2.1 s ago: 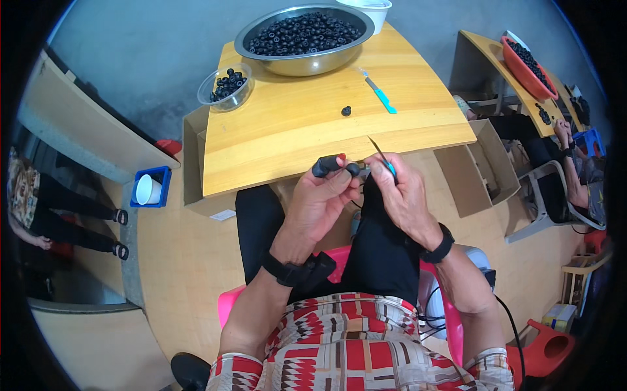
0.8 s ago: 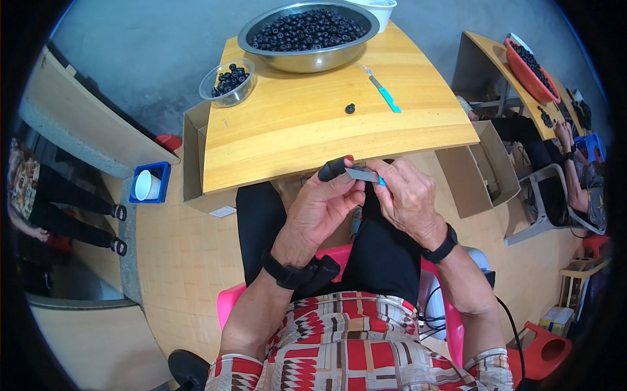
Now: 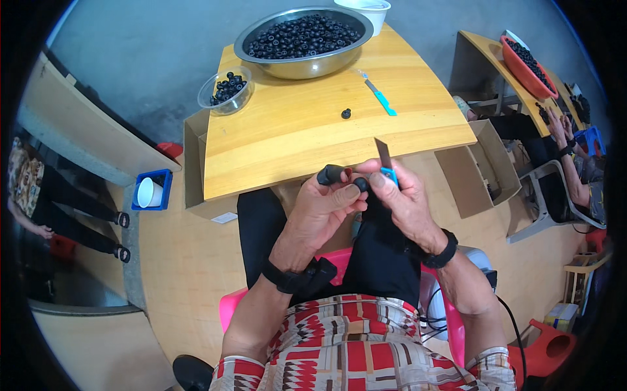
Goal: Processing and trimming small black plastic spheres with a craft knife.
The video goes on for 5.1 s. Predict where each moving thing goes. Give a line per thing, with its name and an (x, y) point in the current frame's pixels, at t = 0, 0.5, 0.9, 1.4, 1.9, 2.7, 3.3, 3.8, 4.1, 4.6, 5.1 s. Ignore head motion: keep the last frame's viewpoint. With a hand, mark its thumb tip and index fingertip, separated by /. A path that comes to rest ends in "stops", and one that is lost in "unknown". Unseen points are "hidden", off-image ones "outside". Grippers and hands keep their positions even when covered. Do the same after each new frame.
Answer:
blue-handled craft knife with wide blade: (388, 170) (388, 160) (397, 162) (407, 149) (400, 148) (396, 152) (373, 175) (369, 174) (390, 153) (380, 173) (385, 177)
small black plastic sphere: (346, 114) (346, 114) (346, 114) (350, 104) (373, 134) (360, 165) (357, 170) (357, 171) (359, 177) (366, 177) (355, 177)
left hand: (351, 188)/(349, 176) (348, 186)/(348, 173) (227, 75)/(230, 76) (351, 114)/(342, 102) (355, 129)/(360, 119) (347, 160)/(357, 155) (344, 169)/(352, 156) (342, 170)/(350, 162) (343, 172)/(349, 168) (345, 172)/(355, 166) (345, 177)/(351, 163)
right hand: (372, 176)/(361, 171) (376, 164)/(361, 168) (385, 165)/(371, 168) (396, 149)/(380, 152) (385, 151)/(378, 152) (382, 158)/(379, 156) (376, 180)/(375, 164) (375, 179)/(373, 163) (389, 160)/(385, 150) (366, 179)/(365, 161) (369, 181)/(369, 165)

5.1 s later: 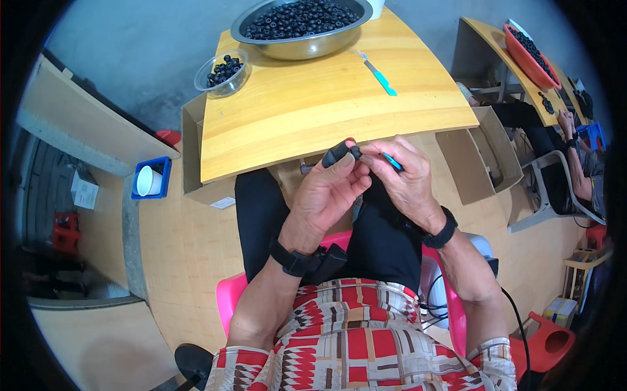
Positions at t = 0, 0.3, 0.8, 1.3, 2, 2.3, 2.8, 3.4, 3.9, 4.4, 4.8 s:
blue-handled craft knife with wide blade: (386, 157) (378, 163) (371, 162) (369, 163) (380, 145) (382, 151) (403, 135) (425, 111) (416, 113) (415, 119) (422, 114)
small black plastic sphere: (355, 152) (352, 153) (355, 153) (353, 153) (358, 160) (359, 160) (304, 100) hidden hidden hidden hidden
clear plastic bowl: (221, 73) (221, 73) (221, 73) (221, 73) (221, 73) (221, 73) (221, 73) (221, 73) (219, 86) (174, 146) (196, 118)
small batch of trimmed black spheres: (224, 70) (224, 70) (224, 70) (224, 70) (224, 70) (224, 70) (224, 70) (224, 70) (220, 82) (175, 143) (213, 147)
left hand: (345, 156)/(351, 143) (340, 158)/(347, 142) (341, 157)/(351, 146) (337, 156)/(350, 146) (341, 160)/(352, 151) (350, 164)/(356, 154) (288, 101)/(295, 98) (216, 59)/(219, 60) (195, 98)/(195, 99) (159, 134)/(153, 133) (160, 136)/(158, 136)
right hand: (370, 161)/(369, 144) (376, 165)/(373, 147) (376, 167)/(370, 143) (380, 165)/(368, 142) (381, 154)/(376, 134) (367, 158)/(358, 151) (384, 140)/(376, 146) (424, 116)/(412, 117) (415, 117)/(403, 121) (416, 123)/(406, 125) (423, 119)/(416, 123)

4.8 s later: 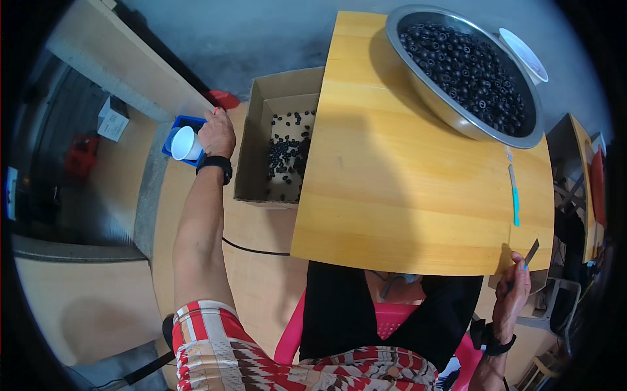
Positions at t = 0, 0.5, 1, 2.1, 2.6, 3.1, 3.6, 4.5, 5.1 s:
blue-handled craft knife with wide blade: (526, 262) (527, 228) (525, 199) (536, 216) stops
clear plastic bowl: (286, 127) (375, 105) stops
double handful of black spheres: hidden hidden hidden hidden hidden (459, 98) (474, 91) (500, 154) (453, 175)
left hand: (221, 118)/(217, 117) (341, 109)/(335, 106) (354, 130)/(352, 132) (499, 107)/(462, 84) (476, 65)/(443, 63) (462, 59)/(436, 65) (474, 46)/(448, 47) (504, 83)/(479, 83) (460, 125)/(443, 128)
right hand: (523, 262)/(515, 256) (537, 236)/(538, 223) (525, 203)/(529, 200) (565, 126)/(547, 112) (504, 81)/(500, 77) (468, 69)/(464, 75) (484, 54)/(476, 55) (523, 101)/(504, 98) (480, 145)/(464, 139)

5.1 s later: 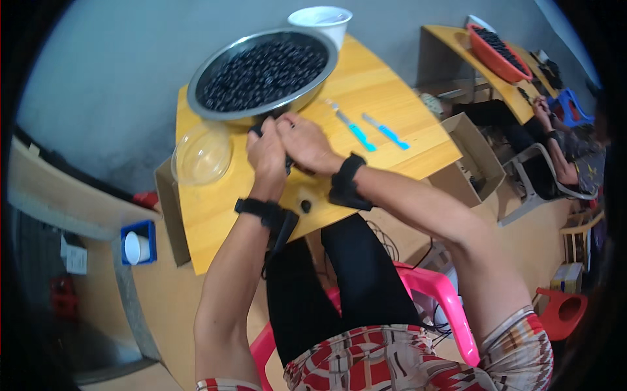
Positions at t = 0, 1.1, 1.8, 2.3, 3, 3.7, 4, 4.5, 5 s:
blue-handled craft knife with wide blade: (385, 131) (385, 131) (381, 131) (386, 127) (379, 192) (373, 250) (360, 263) (356, 257) (352, 245)
small black plastic sphere: hidden hidden hidden (303, 195) (335, 235) (341, 241) (337, 242) (341, 243) (336, 234)
left hand: (271, 119)/(270, 128) (278, 144)/(278, 140) (319, 194)/(302, 182) (299, 190)/(303, 178) (333, 242)/(334, 226) (331, 239)/(337, 228) (322, 243)/(332, 237) (330, 250)/(339, 240) (325, 240)/(332, 229)
right hand: (285, 121)/(282, 125) (291, 131)/(289, 133) (380, 133)/(385, 131) (390, 127)/(399, 124) (382, 200)/(381, 184) (362, 248)/(361, 233) (365, 257)/(357, 241) (366, 252)/(356, 234) (367, 238)/(352, 220)

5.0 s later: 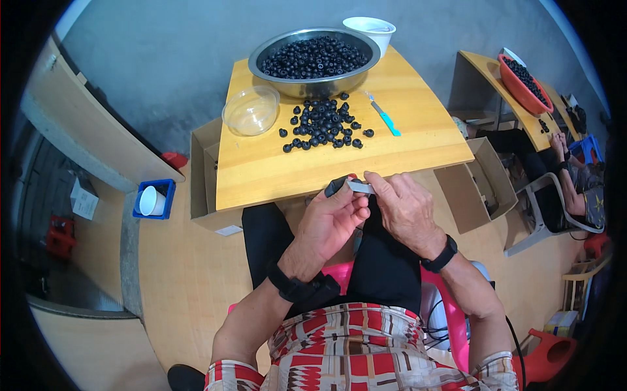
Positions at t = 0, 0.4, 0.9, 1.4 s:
blue-handled craft knife with wide blade: (370, 189) (379, 166) (387, 192) (390, 198)
right hand: (383, 198)/(372, 173) (390, 176)/(382, 161) (371, 193)/(369, 175) (378, 196)/(373, 181)

